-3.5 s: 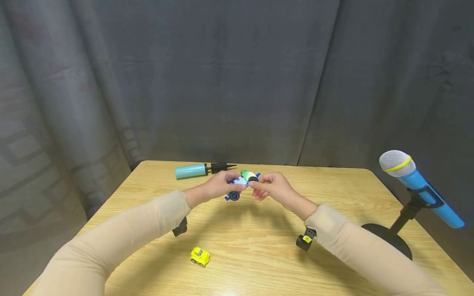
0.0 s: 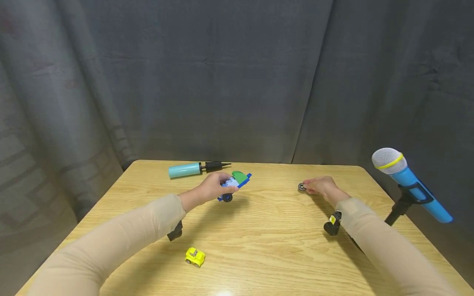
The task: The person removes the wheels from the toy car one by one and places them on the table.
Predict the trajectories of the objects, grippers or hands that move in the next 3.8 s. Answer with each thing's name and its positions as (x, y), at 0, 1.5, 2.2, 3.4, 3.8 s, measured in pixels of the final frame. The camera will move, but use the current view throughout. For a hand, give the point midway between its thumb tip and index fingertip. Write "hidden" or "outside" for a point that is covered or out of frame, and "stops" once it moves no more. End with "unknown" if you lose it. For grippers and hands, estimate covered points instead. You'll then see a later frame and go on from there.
black toy wheel: (227, 197) (226, 198) (229, 191) stops
right hand: (309, 186) (304, 181) (266, 185) (231, 196) (230, 195)

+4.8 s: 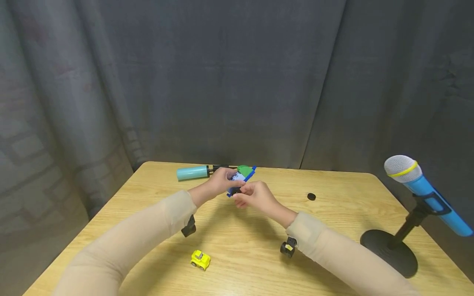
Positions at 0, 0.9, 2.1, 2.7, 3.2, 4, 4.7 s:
black toy wheel: (236, 191) (261, 188) (294, 188) (296, 194) (296, 194) (296, 195) hidden
left hand: (244, 179) (241, 181) (236, 183) (238, 182) (237, 183) (242, 180) (249, 187)
right hand: (237, 199) (266, 192) (302, 187) (303, 193) (303, 193) (288, 181) (259, 177)

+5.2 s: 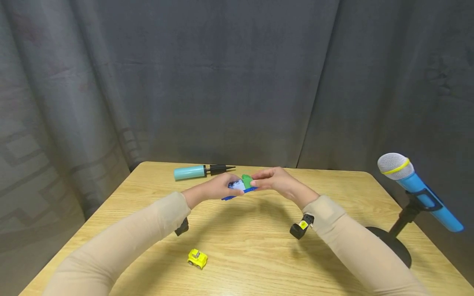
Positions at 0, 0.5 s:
left hand: (246, 191) (244, 178)

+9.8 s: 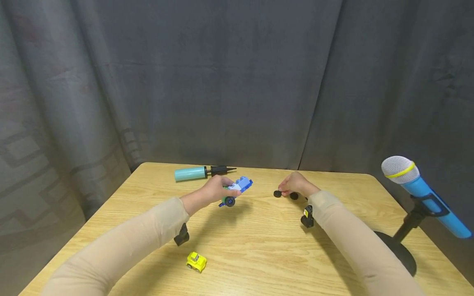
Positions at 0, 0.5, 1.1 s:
right hand: (282, 190) (281, 179) (265, 184)

